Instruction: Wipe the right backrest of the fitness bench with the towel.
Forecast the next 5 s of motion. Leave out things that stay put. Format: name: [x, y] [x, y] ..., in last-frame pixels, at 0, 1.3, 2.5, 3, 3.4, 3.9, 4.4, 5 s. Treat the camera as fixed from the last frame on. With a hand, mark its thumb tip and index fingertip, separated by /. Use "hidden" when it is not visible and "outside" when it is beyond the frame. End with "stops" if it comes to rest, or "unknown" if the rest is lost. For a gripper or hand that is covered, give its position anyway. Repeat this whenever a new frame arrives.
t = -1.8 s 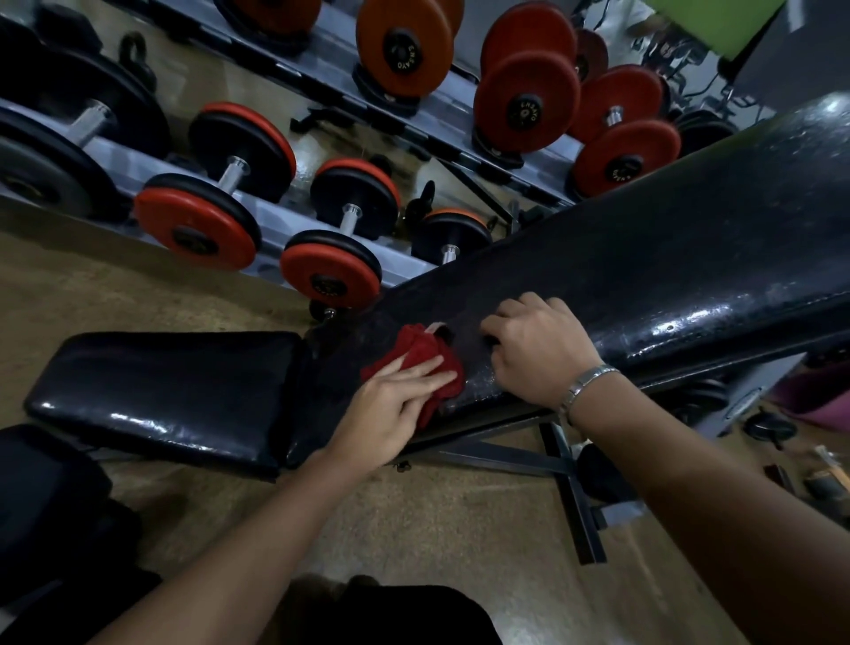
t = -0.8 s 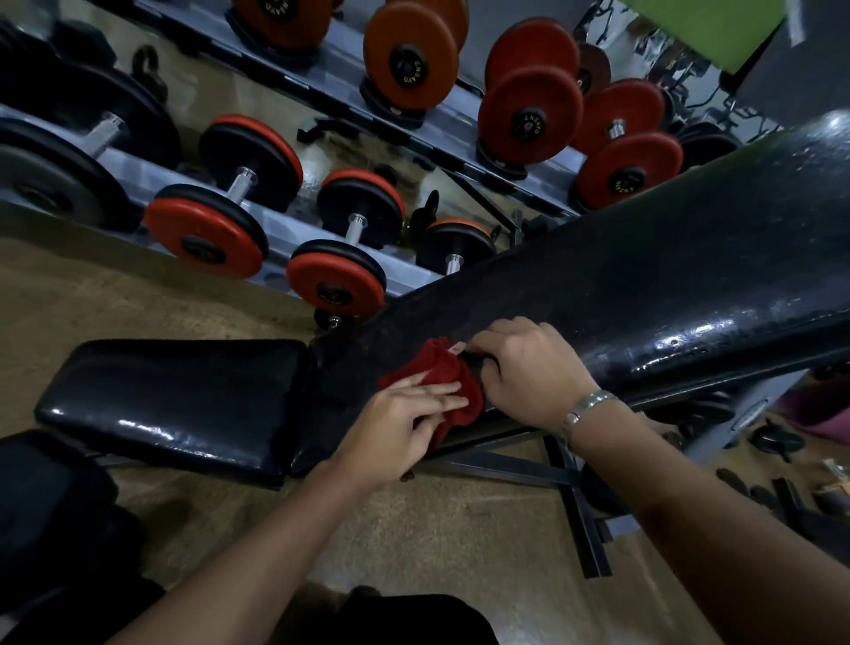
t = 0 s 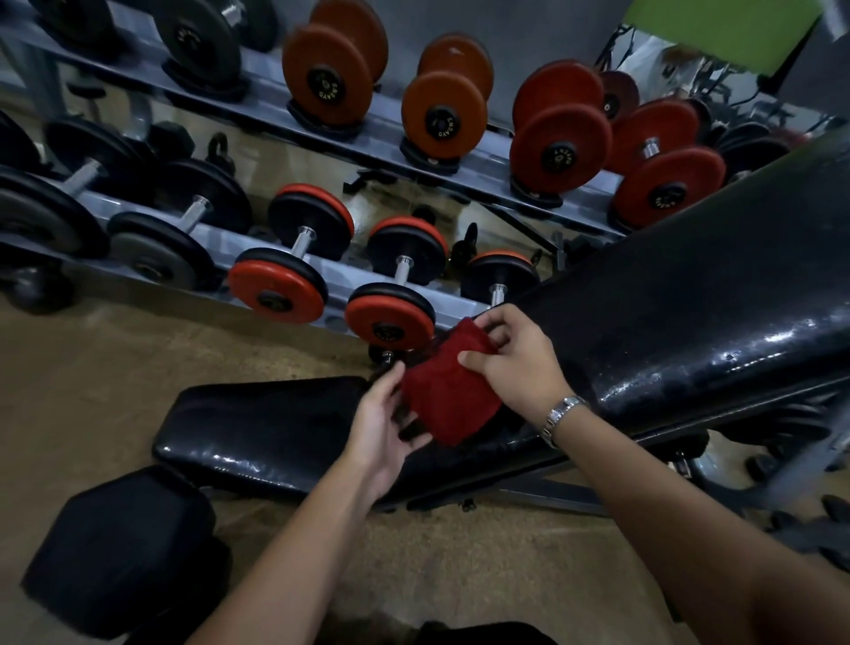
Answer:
red towel: [452, 383] [415, 379] [442, 356] [452, 350] [480, 336] [507, 369] [518, 371] [507, 390]
left hand: [405, 365]/[421, 366] [380, 374]/[404, 360] [424, 382]/[420, 320] [434, 316]/[439, 309] [484, 320]/[479, 303] [546, 387]/[519, 337] [555, 389]/[544, 345] [532, 414]/[524, 365]
right hand: [461, 359]/[475, 334] [473, 339]/[479, 339] [445, 328]/[436, 323] [460, 309]/[467, 308] [494, 313]/[510, 292] [578, 332]/[573, 321] [572, 346]/[569, 332] [592, 373]/[589, 345]

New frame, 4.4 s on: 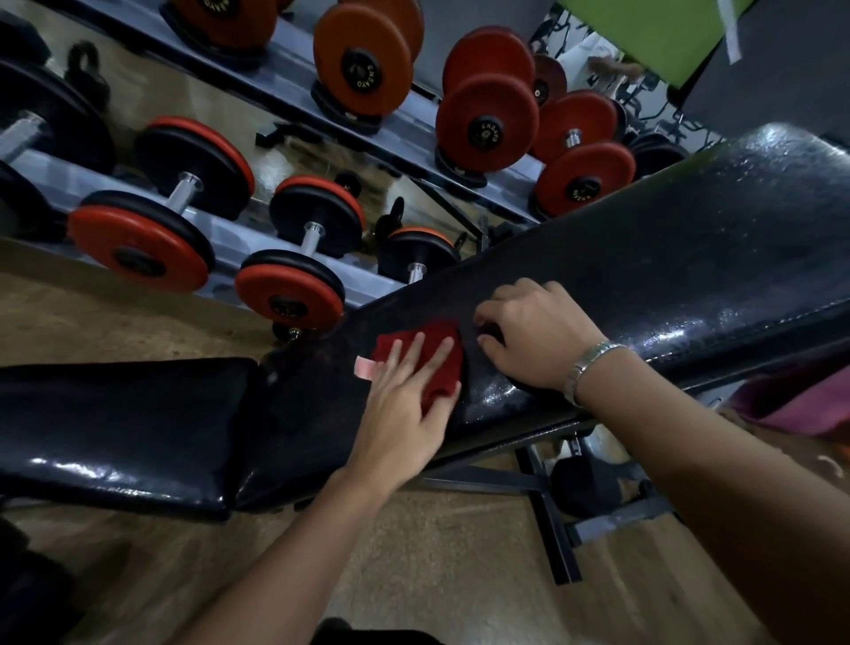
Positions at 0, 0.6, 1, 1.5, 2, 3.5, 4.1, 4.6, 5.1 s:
red towel: [420, 362] [407, 382] [433, 384] [441, 410] [438, 329] [468, 268] [488, 255] [483, 268] [485, 269]
left hand: [457, 382]/[450, 333] [432, 410]/[427, 355] [471, 414]/[461, 353] [457, 454]/[475, 392] [465, 353]/[474, 303] [472, 296]/[484, 258] [500, 273]/[514, 244] [473, 294]/[501, 260] [483, 291]/[517, 257]
right hand: [478, 336]/[477, 320] [497, 366]/[496, 335] [499, 365]/[499, 338] [511, 346]/[508, 339] [513, 330]/[501, 320] [517, 288]/[515, 288] [541, 280]/[538, 276] [557, 281]/[551, 278] [567, 283]/[558, 285]

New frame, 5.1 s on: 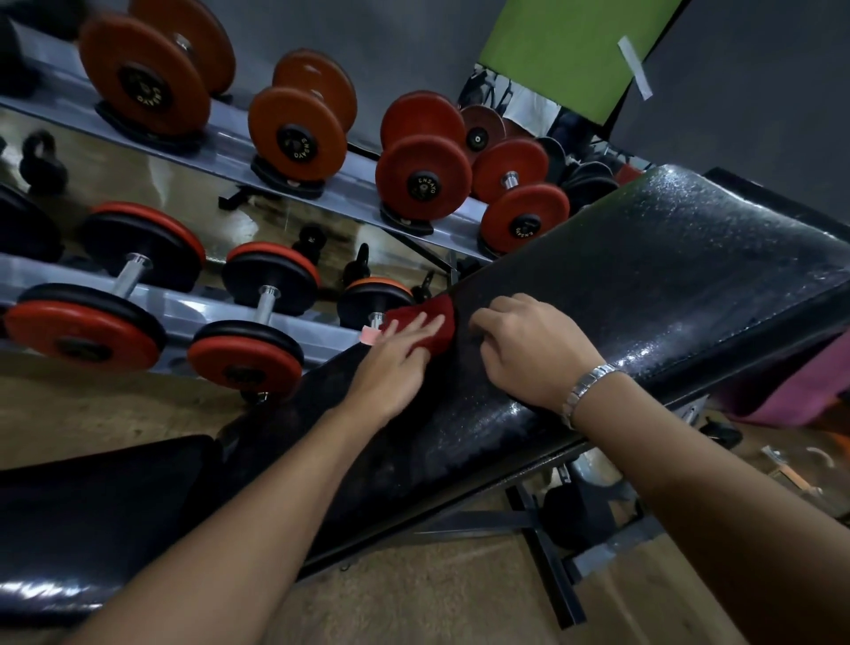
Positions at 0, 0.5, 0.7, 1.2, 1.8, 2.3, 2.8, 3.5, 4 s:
red towel: [418, 327] [420, 365] [417, 371] [413, 384] [398, 411] [412, 416] [441, 424] [460, 421] [457, 384]
left hand: [419, 349]/[447, 312] [406, 393]/[439, 358] [420, 401]/[446, 359] [390, 426]/[433, 377] [423, 447]/[417, 392] [443, 448]/[431, 396] [455, 467]/[460, 413] [473, 475]/[488, 420] [489, 412]/[486, 362]
right hand: [488, 339]/[484, 339] [480, 354]/[475, 352] [479, 357]/[477, 359] [486, 367]/[484, 365] [487, 378]/[486, 378] [473, 402]/[464, 392] [493, 395]/[478, 388] [512, 370]/[503, 366] [520, 363]/[515, 366]

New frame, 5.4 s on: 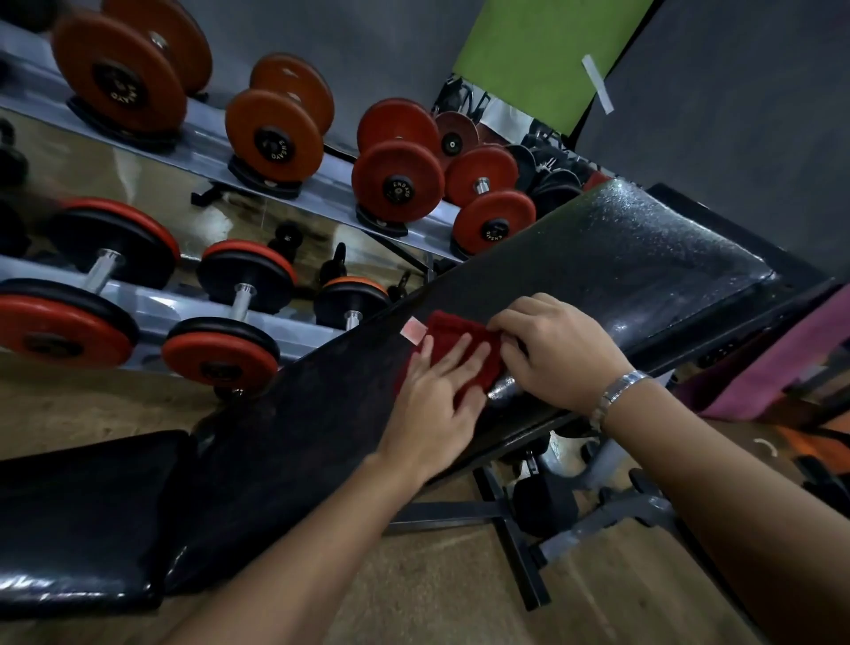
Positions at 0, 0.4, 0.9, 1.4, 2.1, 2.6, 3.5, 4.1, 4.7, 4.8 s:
red towel: [449, 356] [442, 343] [444, 339] [446, 292] [460, 286] [462, 275] [473, 286] [517, 331] [523, 350] [537, 335]
left hand: [477, 384]/[487, 338] [464, 371]/[475, 327] [441, 375]/[467, 330] [448, 315]/[459, 284] [457, 315]/[476, 293] [466, 294]/[476, 269] [454, 260]/[482, 252] [437, 319]/[445, 296] [451, 326]/[458, 292] [469, 319]/[481, 283]
right hand: [507, 336]/[496, 337] [498, 332]/[493, 334] [486, 323]/[481, 325] [487, 316]/[484, 319] [490, 311]/[488, 312] [505, 316]/[503, 312] [464, 309]/[487, 252] [541, 356]/[534, 320] [503, 384]/[506, 370] [518, 363]/[520, 347]

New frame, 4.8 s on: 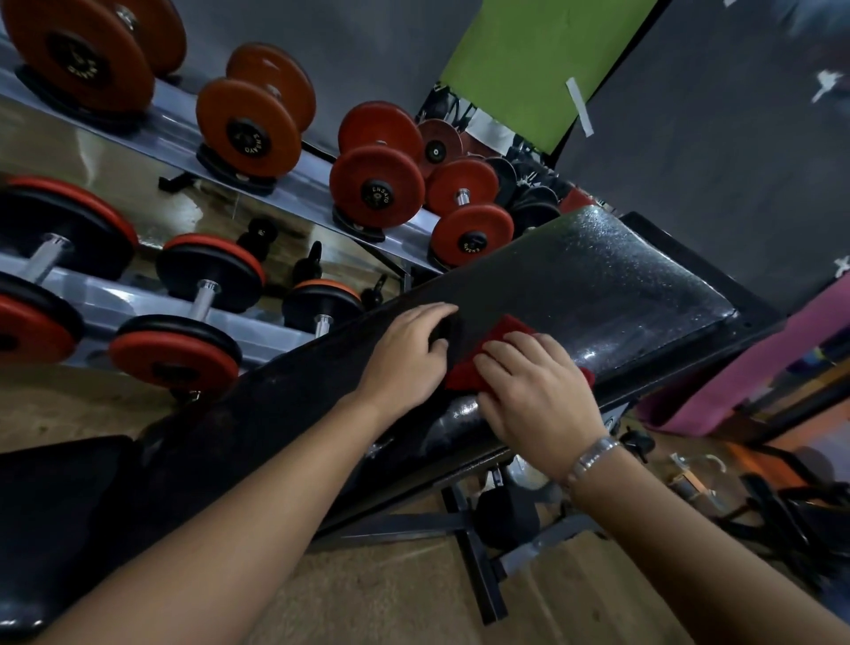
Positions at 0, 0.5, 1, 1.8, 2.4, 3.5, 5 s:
red towel: [507, 359] [530, 348] [535, 365] [527, 341] [579, 328] [603, 314] [597, 317]
left hand: [440, 338]/[455, 302] [452, 336]/[468, 304] [453, 338]/[468, 307] [454, 338]/[467, 308] [454, 338]/[466, 307] [523, 325]/[531, 294] [490, 323]/[490, 293]
right hand: [487, 387]/[490, 370] [504, 386]/[501, 354] [523, 403]/[513, 377] [520, 380]/[516, 360] [557, 364]/[551, 333] [594, 352]/[587, 318] [593, 349]/[580, 320]

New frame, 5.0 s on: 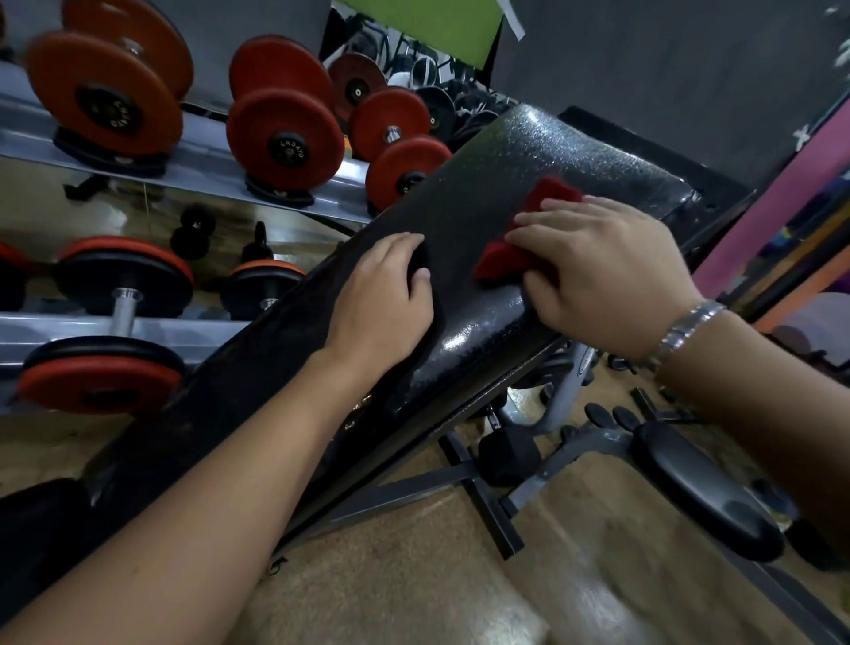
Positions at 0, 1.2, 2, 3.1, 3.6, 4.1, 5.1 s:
red towel: [535, 233] [577, 197] [580, 191] [554, 176] [545, 158] [512, 167] [441, 181]
left hand: [421, 267]/[416, 233] [446, 252]/[456, 226] [456, 250]/[455, 238] [472, 230]/[471, 209] [472, 224]/[469, 199] [452, 223]/[452, 198] [365, 249]/[383, 208]
right hand: [535, 272]/[518, 241] [576, 238]/[558, 198] [582, 218]/[557, 193] [551, 196]/[542, 178] [540, 181]/[519, 163] [507, 187]/[508, 173] [437, 184]/[432, 170]

